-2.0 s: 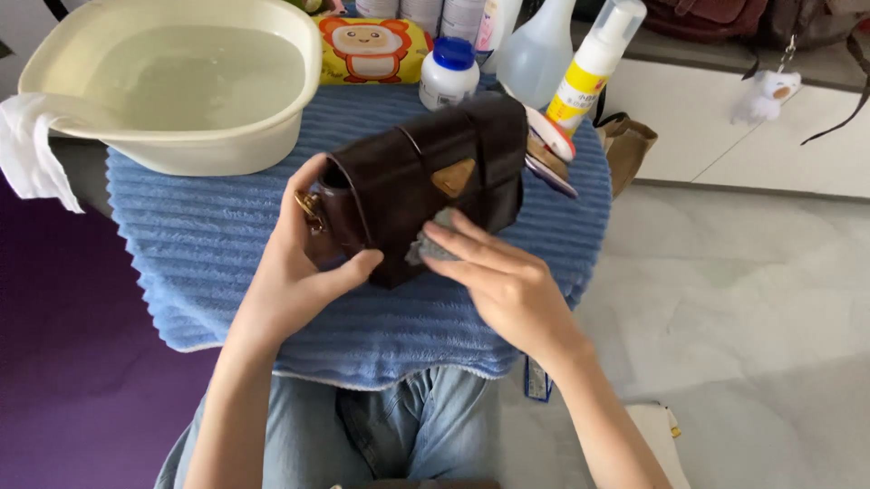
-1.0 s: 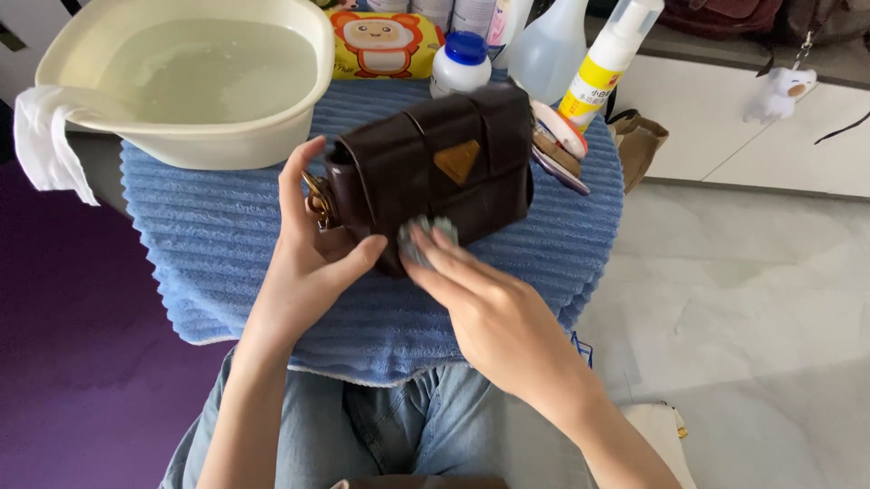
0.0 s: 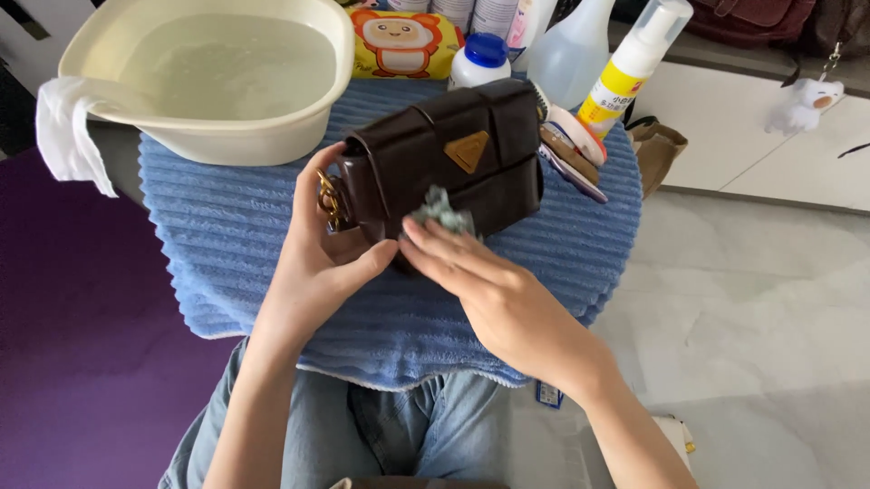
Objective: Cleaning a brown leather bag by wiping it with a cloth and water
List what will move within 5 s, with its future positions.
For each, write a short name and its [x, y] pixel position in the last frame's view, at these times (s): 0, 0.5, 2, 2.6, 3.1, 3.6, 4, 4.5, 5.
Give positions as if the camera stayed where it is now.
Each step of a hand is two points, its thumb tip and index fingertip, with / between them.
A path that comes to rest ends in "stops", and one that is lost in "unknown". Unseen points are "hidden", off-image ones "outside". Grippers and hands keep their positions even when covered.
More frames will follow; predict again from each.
dark brown leather bag: [440, 171] [440, 172] [448, 177] [450, 178] [449, 179] [439, 173] [453, 181] [449, 179] [468, 200]
small grey-green cloth: [440, 217] [582, 174] [509, 182] [462, 212] [508, 190] [494, 224] [516, 200] [427, 239] [567, 243]
left hand: [394, 242]/[346, 149] [391, 232]/[358, 164] [394, 238]/[364, 166] [394, 244]/[362, 166] [396, 248]/[354, 165] [386, 235]/[344, 157] [402, 255]/[361, 160] [393, 251]/[357, 160] [386, 274]/[340, 164]
right hand: [465, 284]/[402, 248] [611, 192]/[624, 152] [501, 239]/[487, 191] [486, 255]/[455, 221] [499, 250]/[484, 201] [541, 247]/[509, 208] [495, 252]/[502, 195] [421, 295]/[407, 250] [599, 256]/[592, 207]

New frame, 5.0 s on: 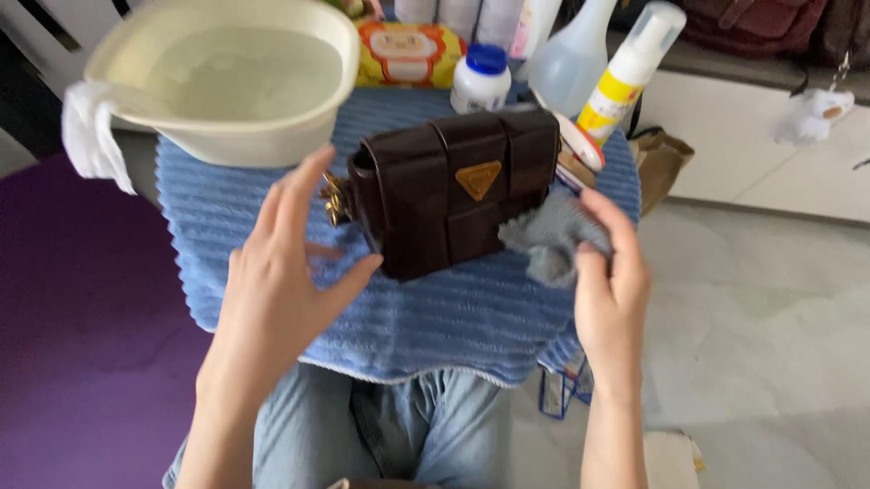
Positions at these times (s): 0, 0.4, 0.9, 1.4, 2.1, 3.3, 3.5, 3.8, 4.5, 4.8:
dark brown leather bag: [453, 190] [462, 188] [483, 202] [495, 201] [472, 197] [449, 174] [450, 171] [433, 172] [447, 169] [462, 167]
small grey-green cloth: [553, 236] [525, 241] [526, 247] [522, 249] [518, 251] [443, 237] [459, 288] [505, 159] [430, 300] [410, 176]
left hand: [374, 261]/[330, 153] [429, 227]/[430, 123] [451, 241]/[455, 138] [424, 182]/[444, 163] [410, 20]/[399, 46] [354, 89]/[373, 132] [363, 86]/[335, 130] [360, 91]/[380, 77] stops
right hand: [585, 249]/[578, 201] [545, 236]/[548, 198] [492, 249]/[548, 203] [477, 255]/[543, 203] [473, 265]/[541, 212] [457, 245]/[438, 239] [469, 303]/[455, 295] [495, 215]/[510, 185] [457, 325]/[426, 295] [383, 255]/[393, 189]

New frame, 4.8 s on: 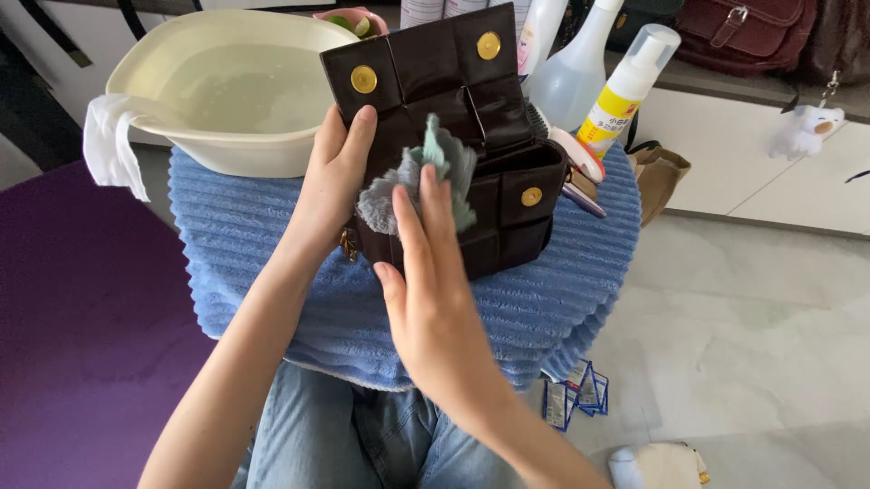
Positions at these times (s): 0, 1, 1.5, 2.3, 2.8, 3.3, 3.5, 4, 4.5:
dark brown leather bag: [465, 177] [445, 180] stops
small grey-green cloth: [417, 183] [557, 192] [508, 204] [555, 214] [549, 215] [553, 216] [554, 214] [562, 216] [516, 229]
left hand: [366, 107]/[380, 92] [368, 111]/[383, 97] [362, 114]/[371, 86] [358, 121]/[340, 76] [356, 134]/[348, 92] [360, 125]/[335, 83] [370, 113]/[338, 76] [365, 117]/[340, 78] [353, 133]/[341, 81]
right hand: [390, 260]/[401, 196] [587, 173]/[588, 142] [489, 226]/[523, 160] [560, 205]/[569, 197] [554, 220]/[545, 194] [560, 203]/[561, 184] [564, 197]/[563, 181] [571, 202]/[579, 170] [526, 237]/[578, 165]

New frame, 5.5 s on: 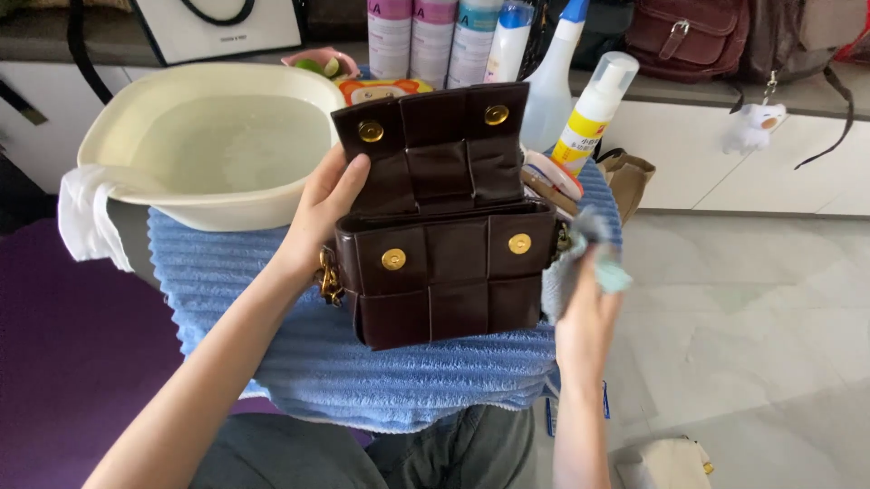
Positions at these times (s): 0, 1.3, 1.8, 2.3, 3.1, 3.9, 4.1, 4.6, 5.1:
small grey-green cloth: [578, 265] [457, 390] [392, 284] [491, 315] [438, 294] [401, 301] [389, 303] [536, 279] [343, 369]
left hand: [370, 152]/[379, 116] [352, 161]/[374, 131] [352, 159]/[372, 135] [350, 159]/[372, 134] [351, 159]/[366, 138] [350, 158]/[369, 135] [350, 160]/[366, 131] stops
right hand: [591, 240]/[591, 240] [505, 353]/[476, 330] [392, 294]/[407, 292] [483, 314]/[475, 330] [424, 288]/[419, 279] [391, 295]/[385, 292] [380, 316]/[370, 301] [532, 271]/[525, 255] [367, 376]/[348, 356]

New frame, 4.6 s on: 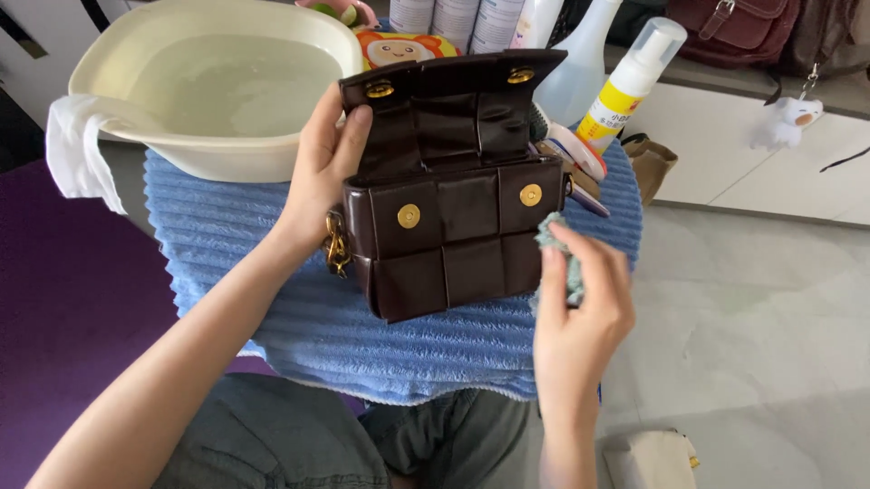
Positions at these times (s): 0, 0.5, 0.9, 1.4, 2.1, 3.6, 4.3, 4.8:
dark brown leather bag: [455, 187] [457, 185] [453, 186] [457, 188] [454, 185] [452, 215] [472, 259] [502, 228]
small grey-green cloth: [559, 258] [346, 336] [503, 257] [502, 303] [551, 347] [552, 167] [513, 83] [795, 99]
left hand: [367, 108]/[386, 73] [368, 110]/[386, 74] [366, 108]/[386, 84] [366, 109]/[388, 77] [359, 107]/[385, 101] [382, 71]/[388, 105] [436, 140]/[448, 200] [395, 95]/[377, 160]
right hand: [555, 249]/[549, 232] [371, 346]/[352, 323] [513, 262]/[504, 239] [509, 307]/[498, 281] [573, 282]/[587, 255] [525, 213]/[570, 143] [528, 43]/outside [863, 64]/[815, 48]

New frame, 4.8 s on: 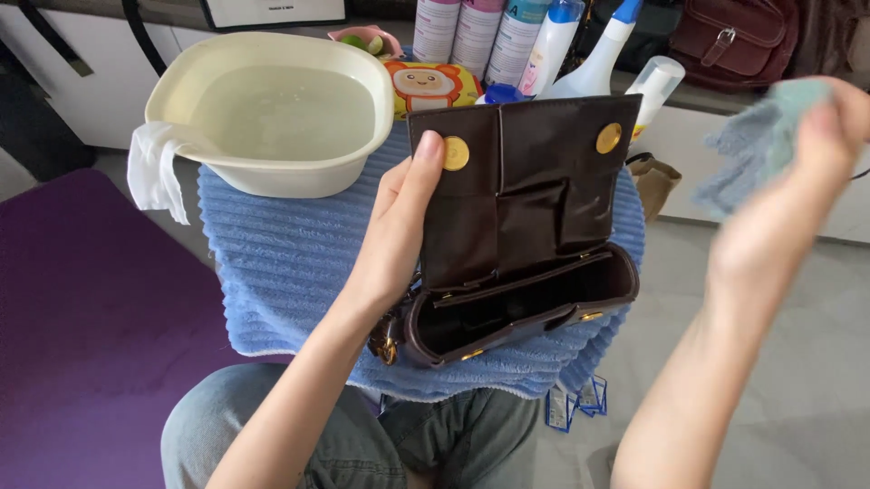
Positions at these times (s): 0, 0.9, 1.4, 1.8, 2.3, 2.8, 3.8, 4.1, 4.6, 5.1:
dark brown leather bag: [517, 244] [493, 240] [495, 244] [495, 243] [519, 235] [523, 235] [487, 251] [477, 252] [487, 237] [468, 237]
small grey-green cloth: [759, 143] [435, 261] [412, 209] [491, 279] [401, 216] [383, 158] [395, 91] [520, 65] [665, 98] [497, 238]
left hand: [433, 138]/[415, 187] [382, 130]/[447, 95] [390, 133]/[465, 120] [391, 132]/[433, 118] [323, 138]/[469, 73] [261, 169]/[452, 96] [455, 215]/[462, 138] [422, 179]/[467, 102] [394, 142]/[434, 85] [370, 130]/[407, 79]
right hand: [807, 120]/[775, 102] [460, 256]/[437, 248] [448, 218]/[418, 205] [519, 279]/[479, 285] [407, 308]/[406, 189] [373, 207]/[368, 106] [404, 74]/[398, 76] [552, 27]/[526, 52] [664, 110]/[690, 66] [517, 238]/[490, 243]

